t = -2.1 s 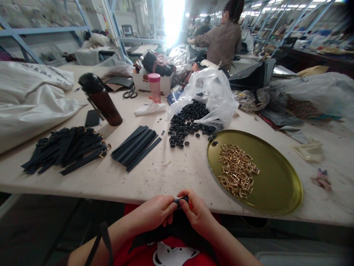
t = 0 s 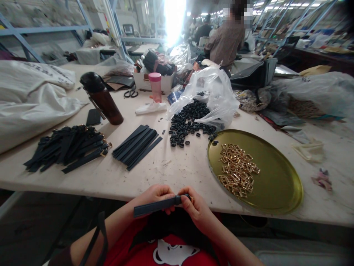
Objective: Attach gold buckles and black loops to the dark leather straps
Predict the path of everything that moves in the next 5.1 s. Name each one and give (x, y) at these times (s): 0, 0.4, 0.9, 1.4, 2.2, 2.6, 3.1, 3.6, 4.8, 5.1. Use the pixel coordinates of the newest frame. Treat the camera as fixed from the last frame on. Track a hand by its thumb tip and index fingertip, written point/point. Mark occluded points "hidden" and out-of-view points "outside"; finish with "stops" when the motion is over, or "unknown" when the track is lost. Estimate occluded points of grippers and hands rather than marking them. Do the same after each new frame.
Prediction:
dark leather strap with gold buckle: (161, 205) (176, 199) (176, 191) (164, 176) stops
dark leather strap: hidden hidden hidden hidden (156, 186) (173, 177) (173, 182) (179, 179) (183, 185) (182, 177)
small black loop: hidden hidden hidden hidden (188, 152) (186, 161) (187, 172) (177, 181) hidden hidden
left hand: (178, 196)/(174, 206) (177, 203)/(175, 211) (178, 194)/(174, 204) (149, 151)/(149, 151) (168, 172)/(163, 173) (174, 179)/(176, 181) (175, 184)/(172, 193) (181, 182)/(179, 171) (186, 187)/(183, 194) (193, 176)/(187, 182)
right hand: (182, 197)/(179, 199) (180, 199)/(177, 196) (179, 189)/(175, 187) (183, 172)/(182, 176) (189, 154)/(186, 150) (189, 161)/(189, 164) (186, 175)/(184, 168) (180, 183)/(189, 165) (223, 159)/(221, 161) (205, 160)/(205, 163)

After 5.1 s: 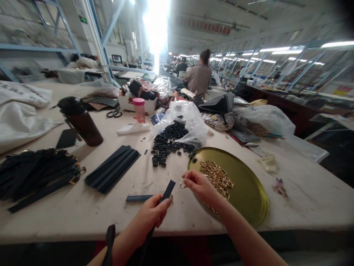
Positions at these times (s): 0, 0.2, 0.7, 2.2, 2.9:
dark leather strap: (162, 201) (154, 209) (148, 221) (153, 208) (165, 213)
gold buckle: (183, 185) (166, 197) (162, 207) (161, 213) (167, 219)
left hand: (173, 199)/(168, 206) (166, 194)/(162, 206) (164, 203)/(161, 209) (161, 208)/(159, 216) (165, 220)/(169, 215)
right hand: (184, 180)/(185, 183) (168, 196)/(170, 200) (165, 215)/(157, 215) (161, 218)/(162, 232) (163, 226)/(167, 244)

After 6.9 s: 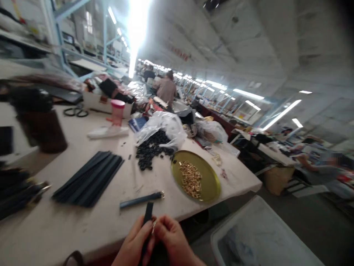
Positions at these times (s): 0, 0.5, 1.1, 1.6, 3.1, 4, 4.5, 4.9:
dark leather strap: (147, 220) (109, 223) (164, 209) (193, 233) (166, 188) (157, 186) (167, 196) (170, 197)
gold buckle: (154, 223) (135, 222) (164, 214) (179, 213) (156, 200) hidden hidden (155, 204)
small black loop: hidden hidden hidden hidden hidden (155, 184) (160, 197) (162, 202)
left hand: (151, 221)/(153, 231) (132, 216)/(133, 229) (165, 211)/(164, 216) (175, 231)/(176, 239) (162, 200)/(156, 207) (151, 193)/(151, 198) (162, 202)/(163, 206) (158, 206)/(156, 201)
right hand: (155, 224)/(152, 237) (136, 216)/(132, 232) (166, 211)/(163, 222) (181, 209)/(177, 208) (160, 198)/(161, 203) (154, 184)/(156, 187) (162, 195)/(162, 194) (169, 191)/(162, 201)

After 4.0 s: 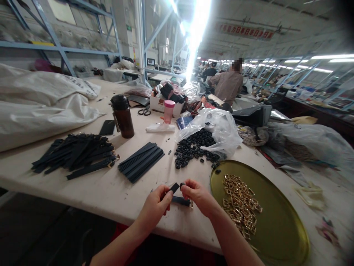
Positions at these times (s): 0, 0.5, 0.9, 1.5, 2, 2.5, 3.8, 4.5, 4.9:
dark leather strap: (172, 191) (178, 208) (181, 212) (179, 228) (178, 230) (179, 240) (169, 196) (173, 192) (173, 192)
dark leather strap: hidden hidden hidden hidden hidden hidden hidden (164, 178) (158, 208)
small black loop: (182, 185) (181, 202) (182, 210) (181, 223) (178, 228) (178, 239) hidden hidden hidden
left hand: (174, 193)/(174, 198) (182, 209)/(183, 214) (177, 211)/(177, 204) (181, 223)/(179, 225) (181, 235)/(183, 224) (178, 245)/(180, 230) (164, 180)/(166, 174) (151, 178)/(153, 179) (168, 199)/(173, 194)
right hand: (180, 185)/(182, 189) (183, 202)/(185, 200) (192, 201)/(183, 208) (183, 218)/(186, 224) (180, 224)/(182, 225) (179, 238)/(180, 235) (181, 191)/(179, 195) (189, 182)/(186, 179) (181, 169)/(178, 170)

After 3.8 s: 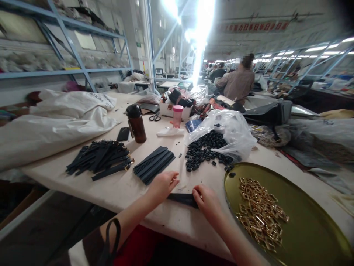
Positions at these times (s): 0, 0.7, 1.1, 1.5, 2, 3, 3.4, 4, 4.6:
dark leather strap: hidden (176, 180) (172, 209) (173, 210) (177, 206) (183, 208) (179, 223) (198, 204) (195, 211)
small black loop: hidden hidden hidden (188, 169) (199, 179) (194, 200) (194, 203) (195, 208) hidden
left hand: (177, 182)/(177, 177) (164, 179)/(166, 181) (181, 200)/(186, 196) (179, 195)/(181, 190) (184, 196)/(187, 199) (185, 211)/(185, 219) (174, 224)/(172, 231) unknown
right hand: (193, 193)/(192, 198) (202, 184)/(199, 181) (192, 171)/(190, 172) (189, 172)/(187, 172) (200, 178)/(199, 178) (194, 202)/(191, 197) (194, 227)/(189, 218) (198, 205)/(197, 203) (229, 189)/(230, 188)

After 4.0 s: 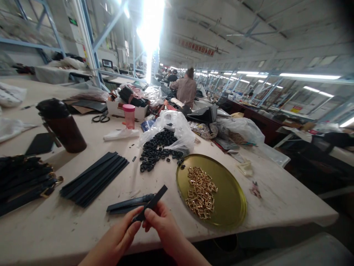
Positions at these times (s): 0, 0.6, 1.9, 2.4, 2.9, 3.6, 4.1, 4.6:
dark leather strap: (145, 210) (145, 218) (134, 214) (133, 210) (137, 215) (139, 220) (141, 223) (141, 231)
gold buckle: hidden hidden (143, 214) (143, 212) (146, 216) (136, 224) (137, 230) (135, 231)
right hand: (144, 211)/(145, 210) (179, 183)/(180, 182) (141, 229)/(138, 221) (139, 227)/(140, 203) (147, 216)/(149, 213) (141, 219)/(141, 226) (143, 221)/(140, 225) (141, 232)/(144, 234)

